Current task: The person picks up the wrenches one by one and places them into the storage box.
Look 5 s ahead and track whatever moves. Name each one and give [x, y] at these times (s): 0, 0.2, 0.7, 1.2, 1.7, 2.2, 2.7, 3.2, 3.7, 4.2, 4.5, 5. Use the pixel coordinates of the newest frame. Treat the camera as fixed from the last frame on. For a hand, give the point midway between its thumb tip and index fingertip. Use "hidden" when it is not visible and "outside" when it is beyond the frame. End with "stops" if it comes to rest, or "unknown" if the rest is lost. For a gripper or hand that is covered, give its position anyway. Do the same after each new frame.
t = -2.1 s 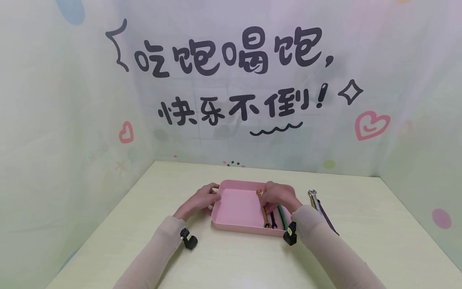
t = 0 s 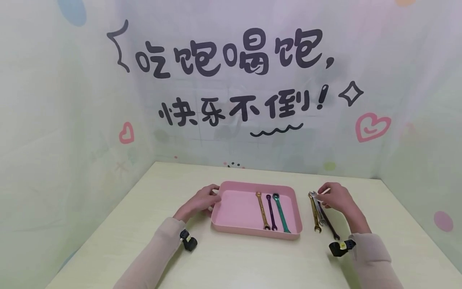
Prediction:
silver wrench: [318, 208] [318, 208] [318, 208] [319, 207] [319, 207] [321, 207] [322, 207] [322, 205] [321, 202] [320, 198] [318, 196] [315, 193]
right hand: [311, 196] [318, 200] [320, 209] [315, 211] [314, 211] [315, 212] [316, 212] [317, 210] [316, 205] [314, 202] [312, 200] [310, 197]

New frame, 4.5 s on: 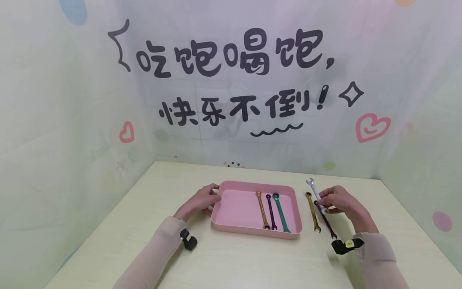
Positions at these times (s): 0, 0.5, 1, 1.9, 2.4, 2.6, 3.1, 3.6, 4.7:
silver wrench: [318, 196] [315, 193] [312, 191] [307, 190] [303, 190] [298, 190] [287, 191] [272, 193] [256, 202]
right hand: [312, 200] [309, 197] [306, 194] [299, 191] [294, 191] [289, 191] [278, 193] [264, 195] [249, 201]

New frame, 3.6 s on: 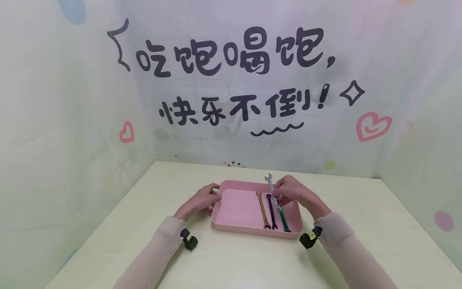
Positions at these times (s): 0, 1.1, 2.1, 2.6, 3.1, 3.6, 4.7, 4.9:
silver wrench: [273, 193] [257, 201] [253, 205] stops
right hand: [265, 194] [250, 201] [246, 203] [244, 202] [246, 199] [259, 193] [311, 202] [314, 208]

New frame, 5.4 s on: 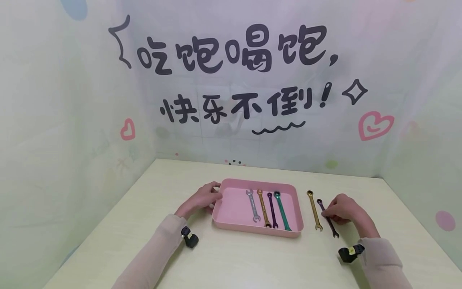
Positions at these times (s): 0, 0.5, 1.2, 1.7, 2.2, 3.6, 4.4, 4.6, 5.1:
purple wrench: [328, 218] [330, 217] [329, 214] [326, 209] [325, 207] [317, 201] [314, 199] [312, 198] [308, 197]
right hand: [319, 214] [320, 213] [319, 209] [316, 203] [315, 201] [308, 196] [305, 194] [303, 193] [300, 192]

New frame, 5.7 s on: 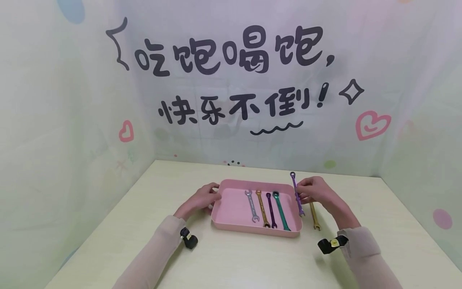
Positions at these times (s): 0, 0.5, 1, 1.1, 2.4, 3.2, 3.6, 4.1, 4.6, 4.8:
purple wrench: [297, 194] [288, 193] [281, 192] [280, 192] [261, 194] [249, 199] [245, 201] [243, 204] stops
right hand: [288, 190] [279, 188] [272, 187] [271, 187] [252, 189] [241, 195] [237, 196] [235, 198] stops

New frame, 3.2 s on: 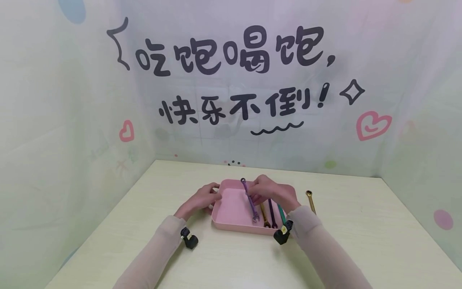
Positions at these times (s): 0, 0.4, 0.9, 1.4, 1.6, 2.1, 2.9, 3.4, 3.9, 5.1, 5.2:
purple wrench: [249, 199] [245, 201] [244, 204] [244, 205] [243, 206] stops
right hand: [242, 195] [237, 196] [235, 198] [235, 201] [235, 201] [235, 201] [240, 192] [268, 188] [286, 192] [306, 209] [306, 209]

